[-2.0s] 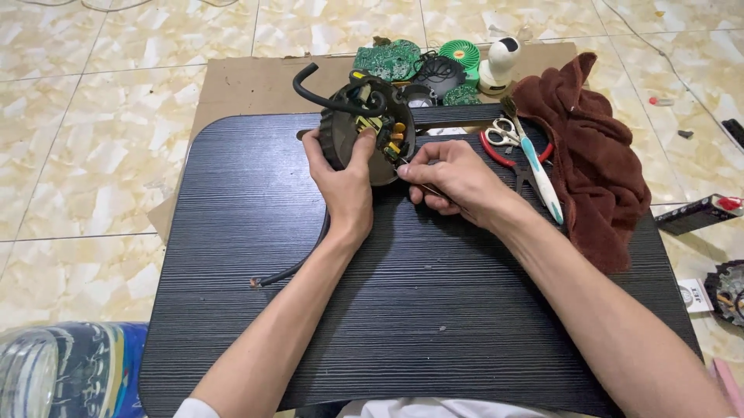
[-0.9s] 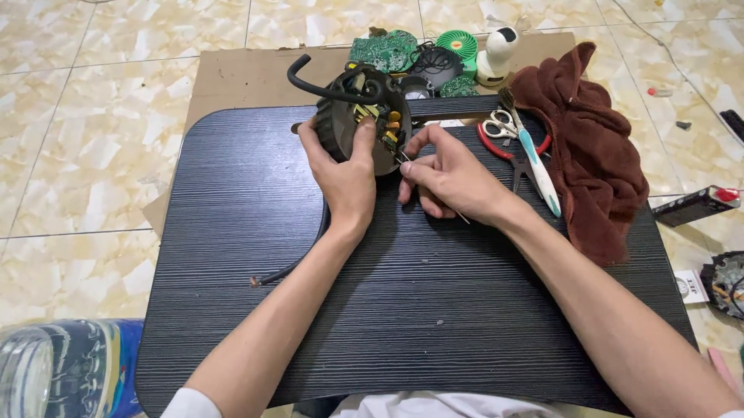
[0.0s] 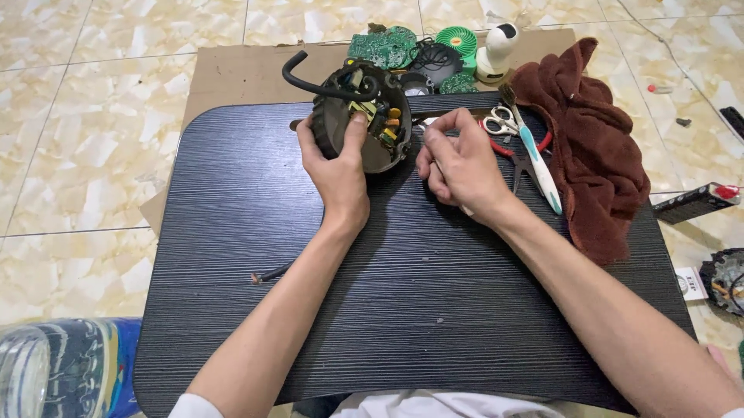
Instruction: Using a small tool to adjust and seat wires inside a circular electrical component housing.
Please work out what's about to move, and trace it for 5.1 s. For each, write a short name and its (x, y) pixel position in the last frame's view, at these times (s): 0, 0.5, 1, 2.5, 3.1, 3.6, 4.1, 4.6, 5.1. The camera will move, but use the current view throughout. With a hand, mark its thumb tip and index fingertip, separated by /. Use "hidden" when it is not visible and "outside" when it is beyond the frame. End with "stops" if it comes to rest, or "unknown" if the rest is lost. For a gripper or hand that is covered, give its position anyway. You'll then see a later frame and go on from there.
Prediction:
round black electrical housing with cables: (362, 118) (361, 118) (360, 119) (366, 122) (369, 122) (375, 129) (368, 127) stops
metal tweezers: (442, 172) (413, 178) (411, 177) (450, 163) (440, 166) (440, 166) (422, 168) stops
left hand: (365, 113)/(331, 113) (361, 109)/(332, 112) (363, 111)/(333, 112) (367, 110)/(345, 103) (354, 105)/(349, 102) (372, 145)/(360, 114) (368, 146)/(350, 114) (369, 143)/(352, 109) (370, 145)/(352, 116)
right hand: (433, 133)/(431, 129) (401, 160)/(400, 157) (399, 165)/(403, 155) (433, 137)/(434, 118) (418, 147)/(419, 156) (413, 153)/(418, 162) (402, 151)/(411, 166) (409, 160)/(413, 154) (416, 160)/(416, 161)

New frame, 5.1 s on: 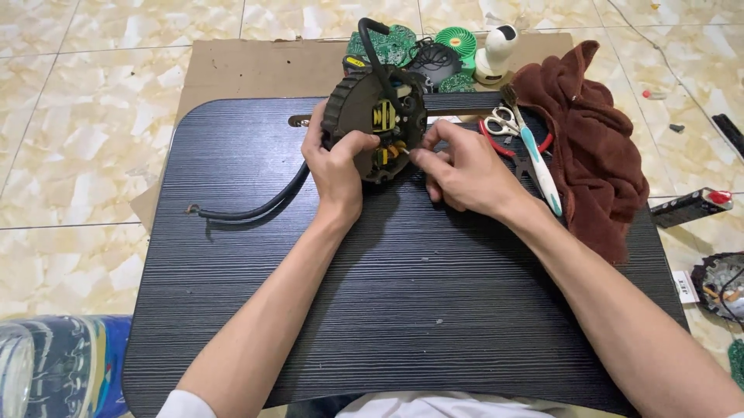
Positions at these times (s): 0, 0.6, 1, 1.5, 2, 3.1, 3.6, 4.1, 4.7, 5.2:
round black electrical housing with cables: (374, 124) (378, 124) (375, 122) (377, 123) (369, 119) (360, 112) (368, 116) stops
metal tweezers: (427, 161) (425, 160) (426, 160) (424, 161) (432, 167) (449, 161) (436, 172) (433, 164) (434, 162) (430, 169)
left hand: (376, 140)/(359, 110) (383, 142)/(364, 106) (375, 139)/(356, 103) (380, 139)/(360, 107) (367, 132)/(348, 108) (349, 116)/(333, 106) (359, 114)/(346, 100) (381, 118)/(344, 95) stops
right hand: (421, 158)/(422, 158) (416, 157)/(418, 162) (418, 156)/(418, 161) (413, 150)/(414, 168) (416, 140)/(416, 161) (436, 138)/(436, 142) (418, 159)/(420, 164) (420, 166)/(421, 166) (425, 164)/(423, 163) (412, 167)/(422, 166)

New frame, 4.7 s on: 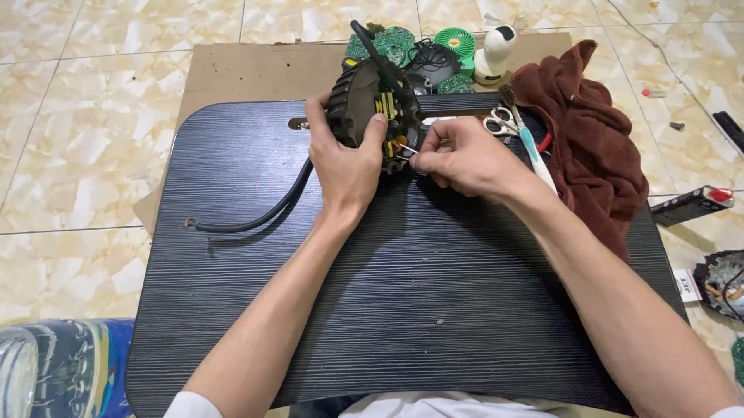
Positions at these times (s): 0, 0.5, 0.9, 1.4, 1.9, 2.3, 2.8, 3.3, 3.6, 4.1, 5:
right hand: (423, 164)/(421, 164) (411, 167)/(421, 167) (421, 166)/(426, 166) (418, 164)/(423, 162) (413, 161)/(419, 163) (414, 159)/(414, 151) (420, 146)/(415, 146) (415, 160)/(414, 161) (418, 160)/(417, 163) (421, 158)/(417, 150) (419, 160)/(421, 164)

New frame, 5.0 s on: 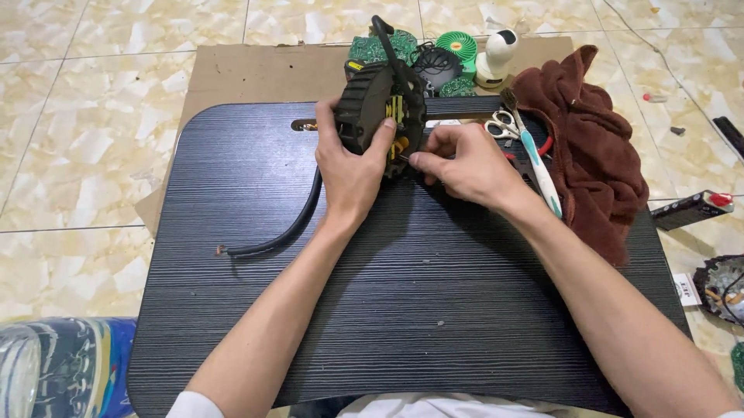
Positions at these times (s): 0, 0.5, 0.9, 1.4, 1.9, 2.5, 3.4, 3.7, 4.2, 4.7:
round black electrical housing with cables: (379, 120) (380, 119) (375, 116) (374, 115) (366, 110) (373, 115) stops
metal tweezers: (432, 164) (436, 161) (445, 163) (441, 155) (438, 148) (451, 136) (432, 173) (431, 172) (431, 161) (436, 146)
left hand: (390, 122)/(356, 101) (389, 121)/(355, 105) (383, 116)/(352, 105) (382, 113)/(348, 103) (370, 103)/(341, 98) (381, 106)/(348, 96) (381, 106)/(354, 96) (379, 107)/(353, 97) (379, 108)/(351, 96) (367, 115)/(354, 99)
right hand: (420, 163)/(422, 166) (417, 159)/(418, 160) (442, 147)/(420, 155) (441, 169)/(428, 135) (460, 153)/(435, 133) (447, 125)/(423, 123) (404, 171)/(412, 166) (403, 169)/(410, 168) (402, 164)/(405, 164) (406, 155)/(408, 160)

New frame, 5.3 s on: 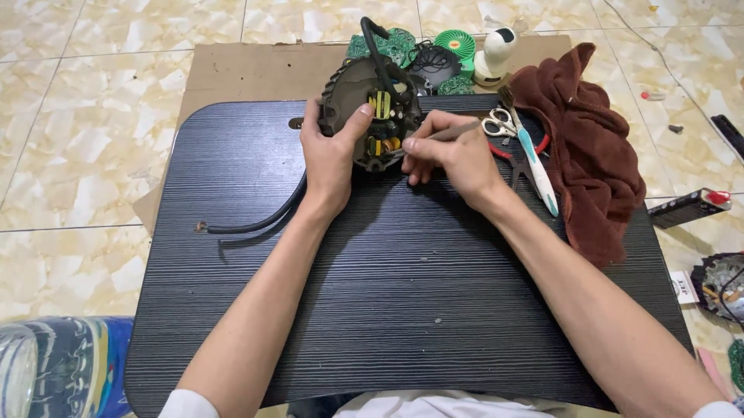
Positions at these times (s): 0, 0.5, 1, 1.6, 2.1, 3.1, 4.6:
metal tweezers: (437, 137) (428, 152) (425, 141) (455, 136) (449, 138) (431, 158) (469, 121)
right hand: (406, 145)/(410, 151) (403, 158)/(398, 154) (400, 151)/(399, 152) (420, 142)/(424, 136) (419, 149)/(423, 143) (399, 160)/(412, 160) (449, 106)/(458, 112)

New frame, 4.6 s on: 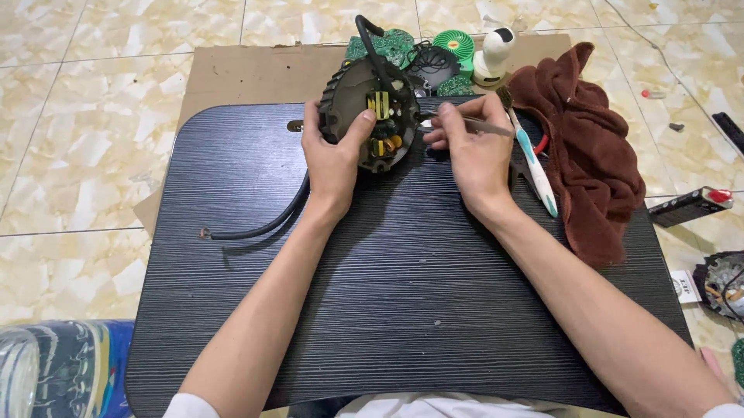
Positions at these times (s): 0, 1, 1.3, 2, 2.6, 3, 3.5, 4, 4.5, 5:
metal tweezers: (466, 122) (437, 148) (447, 141) (436, 154) (428, 152) (435, 138) (435, 157) (437, 155) (441, 131) (449, 145)
right hand: (445, 107)/(455, 113) (400, 150)/(411, 158) (412, 141)/(421, 150) (401, 152)/(412, 159) (397, 152)/(407, 160) (400, 151)/(414, 154) (403, 164)/(411, 154) (408, 161)/(411, 162) (410, 148)/(417, 151) (414, 152)/(422, 150)

